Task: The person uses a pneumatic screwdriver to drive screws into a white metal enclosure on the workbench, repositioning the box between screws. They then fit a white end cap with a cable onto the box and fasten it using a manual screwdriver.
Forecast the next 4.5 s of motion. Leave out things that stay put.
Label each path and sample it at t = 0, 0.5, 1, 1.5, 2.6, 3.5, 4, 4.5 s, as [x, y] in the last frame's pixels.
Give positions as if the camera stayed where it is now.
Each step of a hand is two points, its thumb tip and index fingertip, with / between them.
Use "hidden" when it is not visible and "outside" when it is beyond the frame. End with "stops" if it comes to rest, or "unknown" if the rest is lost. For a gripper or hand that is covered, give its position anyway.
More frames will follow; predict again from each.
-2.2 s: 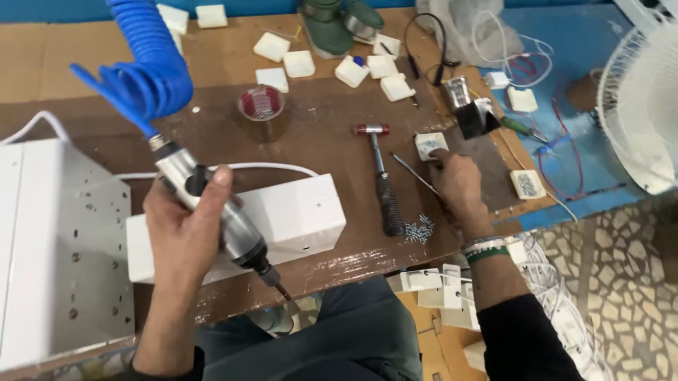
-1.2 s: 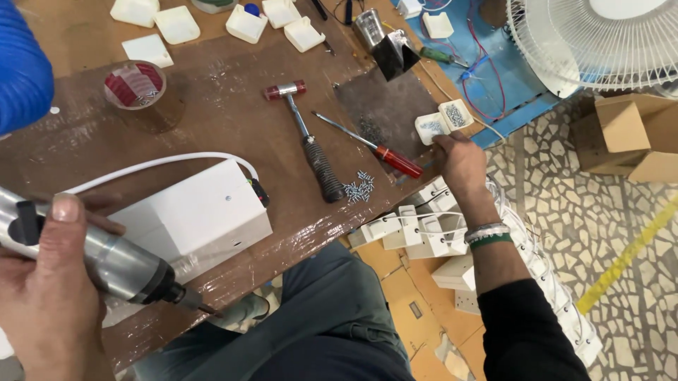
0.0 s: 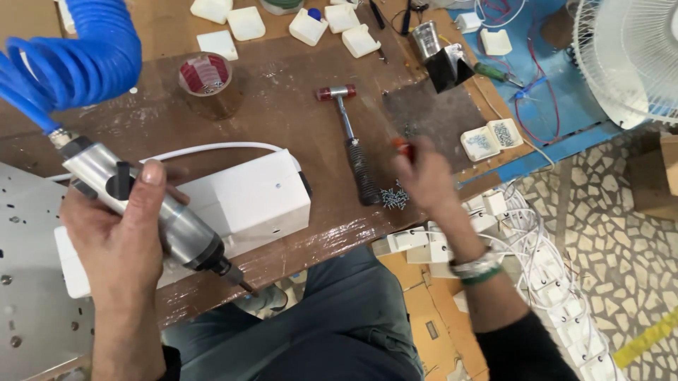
silver pneumatic screwdriver with blue coiled hose: [150, 210] [151, 206] [147, 209] [153, 212] [331, 162] [287, 140] stops
white metal enclosure with cable: [201, 217] [201, 217] [201, 217] [201, 217] [204, 227] [252, 291] [239, 208] [242, 211]
red-handled screwdriver: [403, 145] [377, 129] [439, 128] [397, 135] [379, 152] stops
red-faced mallet with black grip: [353, 144] [371, 126] [412, 129] stops
left hand: [161, 164]/[168, 183] [159, 165]/[161, 175] [156, 167]/[147, 176] [158, 170]/[144, 177] [145, 242]/[66, 234] [99, 357]/[156, 343] [178, 278]/[93, 225] [119, 239]/[109, 220]
right hand: [399, 157]/[406, 144] [375, 158]/[401, 158] [435, 145]/[447, 144] [408, 155]/[427, 141] [333, 182]/[343, 139] [322, 237]/[308, 247] [292, 233]/[293, 187] [294, 168]/[284, 149]

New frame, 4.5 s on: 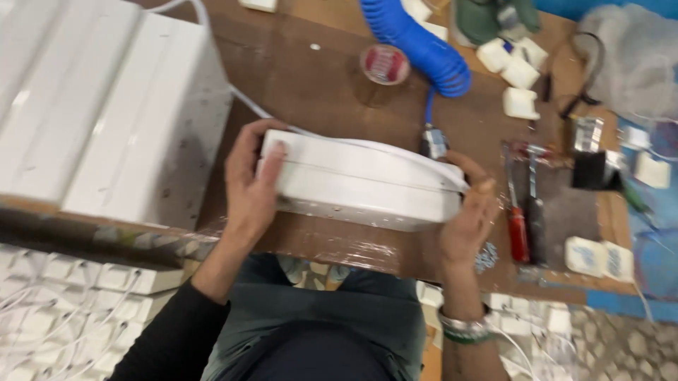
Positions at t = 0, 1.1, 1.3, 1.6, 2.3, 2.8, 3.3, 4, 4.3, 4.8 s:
red-faced mallet with black grip: [534, 201] [534, 201] [534, 201] [534, 201] [553, 189] [482, 244] [460, 243] [518, 218] [566, 143] [510, 155]
left hand: [287, 151]/[284, 131] [409, 220]/[385, 142] [404, 217]/[390, 142] [409, 216]/[388, 142] [408, 223]/[382, 148] [401, 224]/[378, 145] [405, 221]/[378, 148] [402, 222]/[377, 142] [396, 224]/[371, 149] [392, 222]/[368, 157]
right hand: [461, 179]/[448, 156] [485, 163]/[501, 141] [412, 182]/[435, 149] [454, 171]/[459, 162] [555, 197]/[544, 204] [494, 236]/[462, 256] [467, 235]/[442, 259] [499, 216]/[498, 218] [545, 169]/[527, 124] [505, 182]/[487, 150]

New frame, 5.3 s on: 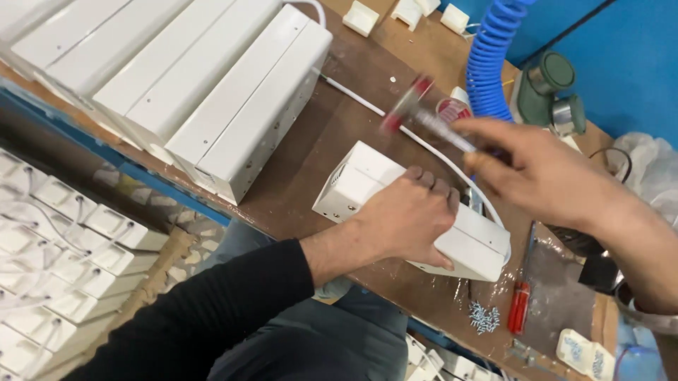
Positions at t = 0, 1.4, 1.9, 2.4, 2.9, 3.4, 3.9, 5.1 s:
silver pneumatic screwdriver with blue coiled hose: [475, 203] [475, 203] [475, 203] [475, 203] [535, 227] outside outside outside
white metal enclosure with cable: [411, 214] [430, 208] [449, 218] stops
red-faced mallet with black grip: [482, 155] [575, 165] [603, 326] [602, 284] stops
left hand: [445, 269]/[432, 204] [463, 265]/[452, 198] [477, 274]/[482, 200] [470, 272]/[484, 197] [498, 291]/[514, 266] [501, 307]/[509, 306] [495, 299]/[500, 294] [490, 315]/[500, 307]
right hand: [458, 169]/[444, 133] [561, 182]/[571, 159] [584, 336]/[593, 327] [562, 290]/[584, 286] [535, 226]/[529, 230] [659, 362]/[658, 330] [645, 365]/[651, 339] outside

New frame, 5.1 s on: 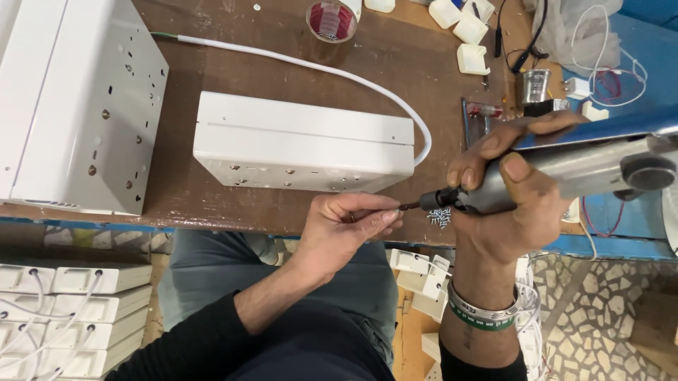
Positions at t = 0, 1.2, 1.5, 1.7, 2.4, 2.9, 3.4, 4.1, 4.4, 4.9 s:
silver pneumatic screwdriver with blue coiled hose: [561, 171] [561, 150] [538, 67] [520, 51] [518, 59] [514, 49] [514, 60] [512, 47] [662, 121] [652, 235]
small silver screw: [397, 208] [396, 176] [394, 134] [391, 130] [384, 133] [385, 135] hidden hidden hidden hidden
left hand: [387, 216]/[396, 204] [397, 184]/[390, 156] [404, 148]/[395, 96] [395, 151]/[394, 93] [390, 139]/[387, 89] [385, 148]/[383, 97] [414, 180]/[387, 125] [412, 179]/[389, 122] [414, 193]/[424, 174] [427, 209]/[427, 202]
right hand: [511, 161]/[538, 137] [510, 149]/[532, 111] [477, 67]/[497, 37] [461, 61]/[469, 34] [434, 85]/[448, 53] [435, 81]/[448, 48] [416, 85]/[446, 53] [413, 76]/[438, 46] [617, 107]/[594, 122] [587, 214]/[600, 198]

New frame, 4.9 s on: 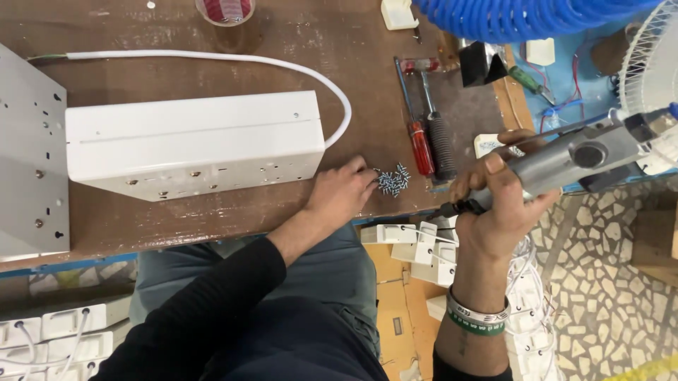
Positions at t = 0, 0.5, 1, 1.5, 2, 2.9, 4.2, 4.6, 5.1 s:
silver pneumatic screwdriver with blue coiled hose: [551, 169] [504, 158] [360, 135] [175, 59] outside outside outside [44, 10] outside
white metal enclosure with cable: [196, 144] [196, 144] [196, 144] [196, 144] [214, 154] [220, 147] stops
small silver screw: hidden [365, 211] [288, 208] [150, 183] [117, 146] [112, 149] [107, 144] stops
left hand: [373, 186]/[373, 179] [351, 220]/[360, 211] [254, 224]/[263, 210] [151, 193]/[92, 151] [136, 159]/[36, 118] [127, 139]/[102, 141] [122, 143]/[103, 140] [126, 144]/[107, 139] [121, 143]/[96, 136]
right hand: [493, 161]/[507, 143] [451, 154]/[462, 127] [317, 140]/[323, 106] [115, 84]/[128, 20] [37, 13]/outside [16, 53]/[29, 4] [10, 71]/[18, 5] [15, 94]/[11, 37] [22, 37]/outside

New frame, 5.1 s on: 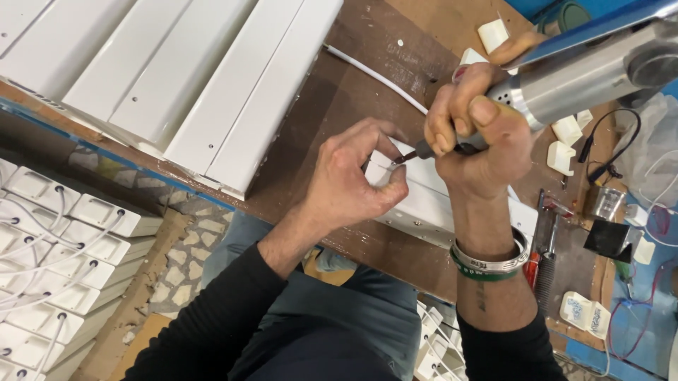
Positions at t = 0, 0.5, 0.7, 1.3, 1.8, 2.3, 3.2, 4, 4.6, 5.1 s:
silver pneumatic screwdriver with blue coiled hose: [567, 85] [558, 86] [556, 79] [592, 88] [591, 92] [575, 92] [487, 235] [443, 257] [568, 100] [555, 93]
left hand: [398, 169]/[391, 156] [401, 170]/[393, 157] [401, 169]/[393, 156] [401, 173]/[397, 152] [403, 174]/[396, 156] [404, 181]/[405, 172] [484, 235]/[528, 204] [454, 284]/[471, 252] [401, 180]/[407, 149] [398, 177]/[399, 156]
right hand: [484, 104]/[503, 61] [472, 109]/[490, 62] [470, 105]/[487, 75] [561, 74]/[562, 49] [558, 76]/[560, 50] [549, 82]/[535, 47] [436, 236]/[435, 215] [403, 280]/[415, 253] [517, 84]/[534, 65] [505, 77]/[527, 46]

